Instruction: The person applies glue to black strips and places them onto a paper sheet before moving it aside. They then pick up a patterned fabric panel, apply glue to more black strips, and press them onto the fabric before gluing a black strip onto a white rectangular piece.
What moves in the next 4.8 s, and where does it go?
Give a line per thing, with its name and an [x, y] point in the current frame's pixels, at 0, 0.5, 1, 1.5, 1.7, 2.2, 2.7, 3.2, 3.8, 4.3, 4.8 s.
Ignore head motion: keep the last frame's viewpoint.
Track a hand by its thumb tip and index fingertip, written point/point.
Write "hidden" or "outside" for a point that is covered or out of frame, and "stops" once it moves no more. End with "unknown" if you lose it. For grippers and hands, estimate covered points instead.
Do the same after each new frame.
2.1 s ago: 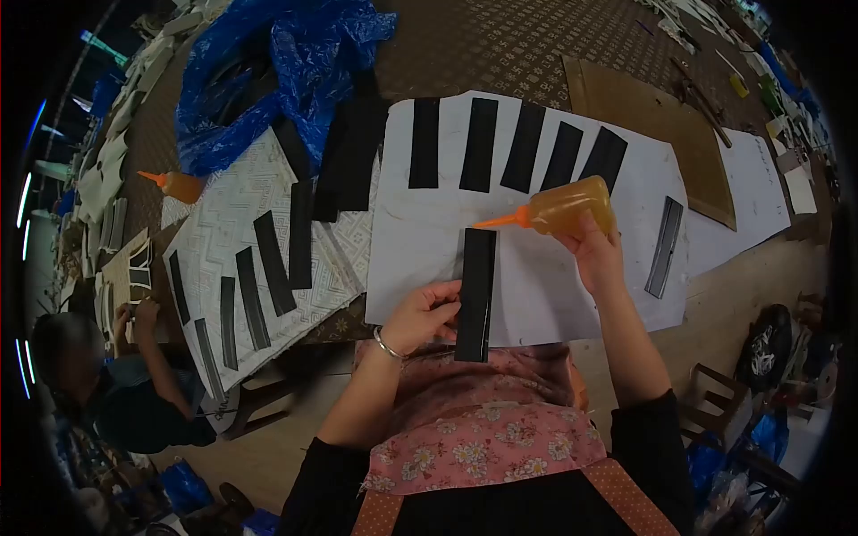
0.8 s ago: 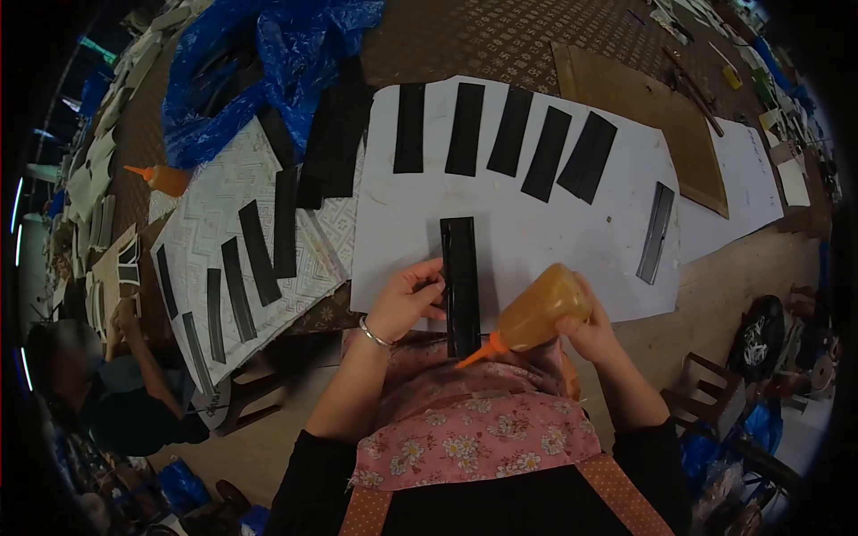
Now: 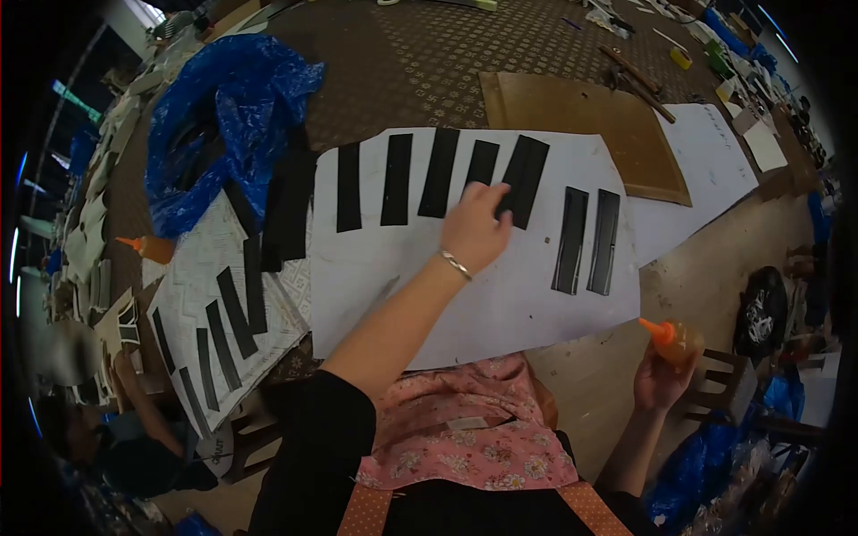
glue bottle with orange nozzle: [674, 342] [649, 319] [526, 267] [517, 259] [505, 321] [498, 249] [587, 327] [645, 320] [609, 293] [516, 254] [502, 305]
black strip: hidden hidden [414, 331] [414, 328] [413, 328] [415, 329] [469, 310] [515, 296] stops
left hand: [504, 216]/[503, 192] [282, 203]/[270, 194] [402, 343]/[416, 321] [401, 340]/[414, 319] [401, 340]/[415, 317] [400, 340]/[414, 315] [451, 319]/[459, 292] [411, 246]/[400, 227] [276, 190]/[267, 178] [383, 372]/[400, 337] [374, 365]/[386, 325]
right hand: [695, 353]/[683, 326] [675, 334]/[656, 304] [552, 276]/[547, 248] [542, 256]/[535, 240] [531, 316]/[523, 292] [524, 248]/[515, 232] [614, 335]/[585, 308] [672, 331]/[651, 306] [644, 302]/[616, 276] [549, 263]/[536, 234] [537, 304]/[522, 274]

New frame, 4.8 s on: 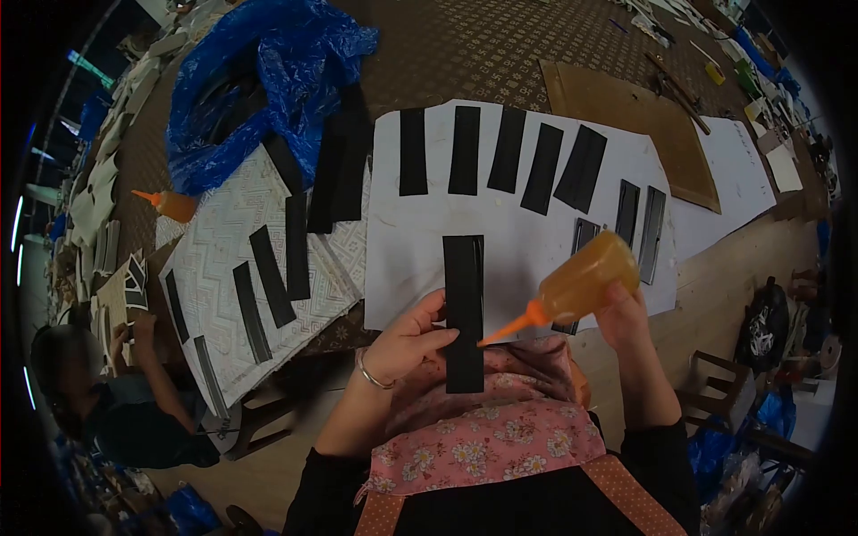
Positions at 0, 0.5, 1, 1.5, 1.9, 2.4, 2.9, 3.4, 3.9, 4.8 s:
glue bottle with orange nozzle: [585, 280] [588, 222] [621, 304] [684, 285] [678, 277] [662, 270] [615, 265] [601, 225] [572, 316] [595, 282]
black strip: [464, 314] [476, 323] [504, 282] [535, 281] stops
black strip: hidden hidden hidden hidden hidden hidden [396, 253] [462, 330] [456, 308] [470, 307]
left hand: [453, 336]/[466, 294] [458, 341]/[478, 302] [490, 297]/[503, 262] [461, 235]/[455, 205] [329, 165]/[313, 147] [316, 147]/[309, 150] [365, 232]/[375, 221] [448, 336]/[462, 290] [441, 315]/[452, 274] [453, 309]/[467, 273]
right hand: [621, 281]/[603, 253] [622, 229]/[600, 203] [648, 319]/[625, 279] [714, 296]/[690, 268] [707, 286]/[683, 260] [695, 279]/[668, 249] [653, 273]/[619, 241] [637, 233]/[614, 206] [607, 310]/[588, 275] [622, 303]/[605, 257]

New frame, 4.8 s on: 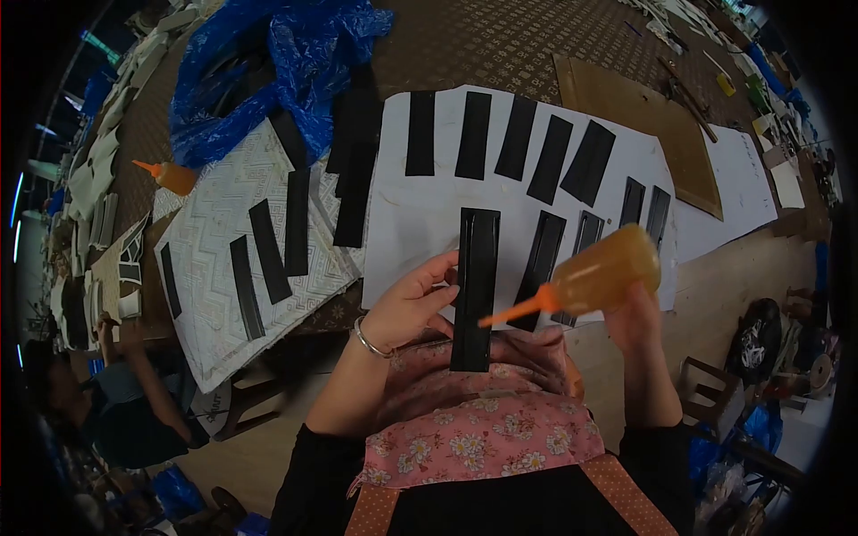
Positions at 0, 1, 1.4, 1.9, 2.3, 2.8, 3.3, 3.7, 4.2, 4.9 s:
glue bottle with orange nozzle: [602, 272] [651, 271] [629, 242] [627, 231] [617, 255] [561, 308] [583, 279] [607, 281] [615, 268] [586, 241]
black strip: [475, 289] [497, 260] stops
black strip: [354, 196] [350, 188] [452, 259] [473, 290] [474, 292] [471, 285] [468, 282] [468, 285] [454, 284] [441, 247]
left hand: [457, 290]/[472, 256] [354, 200]/[336, 180] [432, 271]/[446, 248] [458, 300]/[474, 278] [455, 296]/[476, 270] [452, 282]/[471, 257] [403, 322]/[405, 310] [424, 331]/[416, 322] [403, 330]/[399, 317] [364, 250]/[360, 234]
right hand: [628, 294]/[612, 248] [685, 279]/[657, 251] [663, 251]/[636, 221] [665, 244]/[644, 211] [649, 268]/[622, 233] [604, 317]/[590, 273] [619, 286]/[594, 260] [641, 285]/[609, 262] [644, 273]/[617, 253] [616, 244]/[589, 226]

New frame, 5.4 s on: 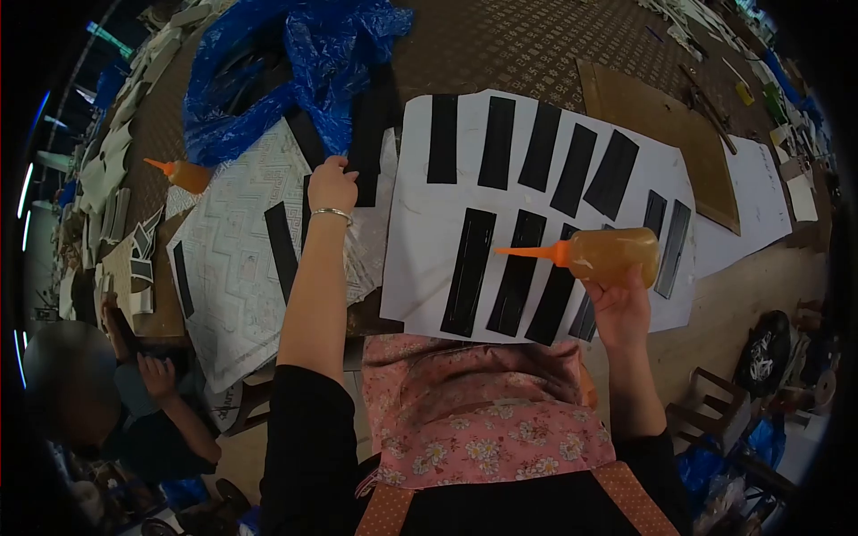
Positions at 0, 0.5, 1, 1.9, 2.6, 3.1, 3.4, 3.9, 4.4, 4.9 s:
glue bottle with orange nozzle: [610, 257] [552, 288] [612, 222] [571, 320] [551, 328] [678, 338] [682, 307] [683, 323] [690, 268] [649, 311]
black strip: hidden [366, 209] [455, 320] [452, 306] [449, 298] [423, 260] stops
black strip: hidden hidden hidden hidden hidden hidden hidden [437, 212] [519, 330] [513, 315]
left hand: [353, 173]/[342, 164] [373, 248]/[372, 227] [434, 357]/[448, 313] [434, 346]/[447, 300] [433, 338]/[445, 294] [384, 232]/[374, 206] [370, 170]/[343, 148] [419, 233]/[416, 199] [500, 356]/[526, 319] [497, 338]/[515, 299]
right hand: [639, 264]/[616, 241] [576, 289]/[573, 255] [653, 237]/[629, 206] [602, 329]/[584, 283] [580, 335]/[574, 285] [699, 347]/[679, 324] [702, 317]/[685, 290] [705, 333]/[685, 305] [716, 296]/[712, 258] [671, 336]/[655, 291]

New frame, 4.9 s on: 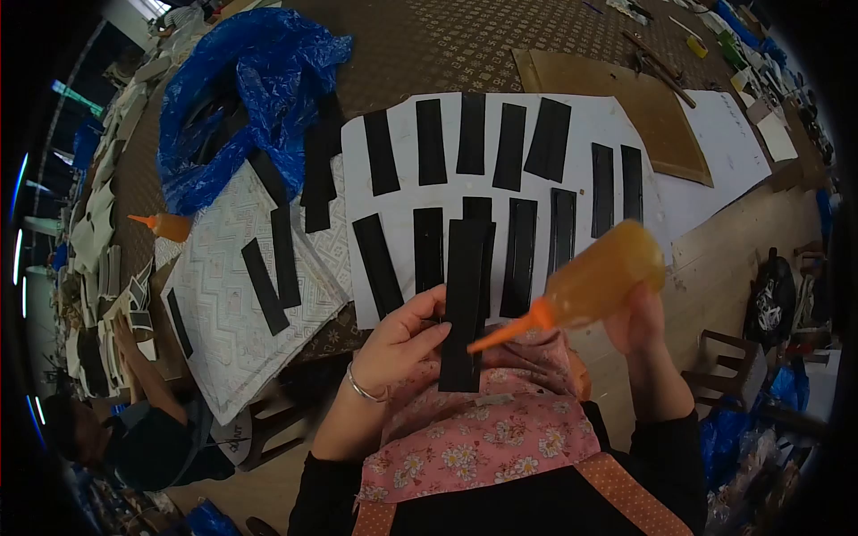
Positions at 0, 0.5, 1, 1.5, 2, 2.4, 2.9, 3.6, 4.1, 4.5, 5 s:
glue bottle with orange nozzle: [601, 277] [584, 288] [709, 307] [713, 314] [682, 298] [675, 304] [651, 277] [640, 246] [596, 212] [596, 213] [599, 223]
black strip: [464, 306] [474, 298] [573, 143] stops
black strip: hidden hidden hidden hidden hidden hidden [397, 229] [425, 272] [443, 298] [453, 319] [465, 308]
left hand: [447, 330]/[460, 290] [448, 322]/[461, 283] [565, 143]/[562, 123] [565, 114]/[557, 97] [342, 180]/[311, 168] [315, 170]/[298, 161] [386, 204]/[382, 189] [292, 144]/[286, 141] [436, 300]/[450, 273] [447, 315]/[463, 291] [446, 299]/[467, 277]
right hand: [629, 298]/[605, 256] [624, 298]/[610, 252] [726, 318]/[708, 293] [729, 324]/[713, 302] [705, 302]/[684, 280] [703, 308]/[676, 283] [688, 284]/[656, 252] [680, 260]/[652, 222] [642, 222]/[621, 191] [636, 221]/[618, 195] [634, 232]/[609, 202]

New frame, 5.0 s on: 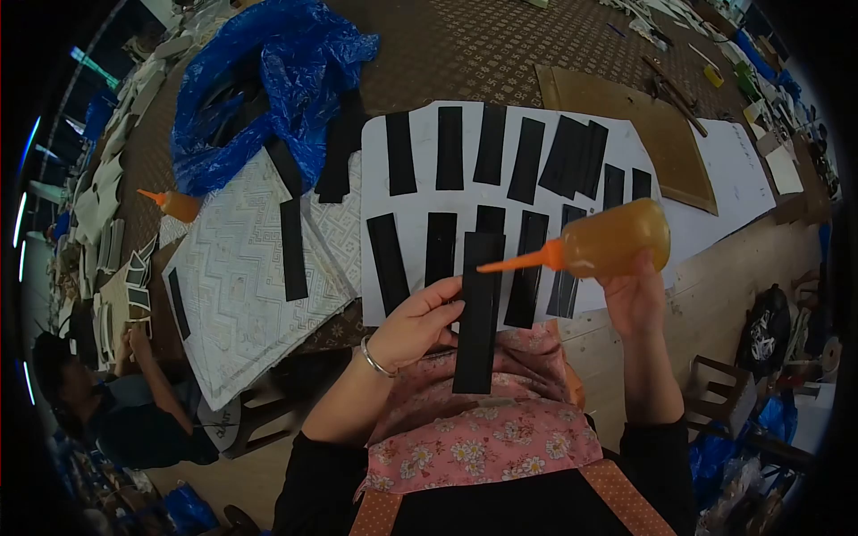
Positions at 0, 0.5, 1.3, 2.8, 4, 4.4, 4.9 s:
glue bottle with orange nozzle: [611, 241] [616, 325] [716, 209] stops
black strip: [479, 312] [511, 290] [643, 198] [635, 162] stops
black strip: [294, 249] [294, 249] [294, 249] [294, 249] [240, 274] [171, 314] [165, 322]
left hand: [459, 303]/[480, 282] [501, 280]/[520, 263] [639, 189]/[637, 182] [638, 137]/[635, 122] [253, 317]/[223, 304] [183, 341]/[172, 343] [178, 360]/[163, 366]
right hand: [643, 252]/[620, 223] [640, 344]/[626, 293] [720, 214]/[708, 197] [676, 222]/[671, 212] [674, 218]/[671, 207] [675, 217]/[673, 207] [676, 203]/[674, 193]

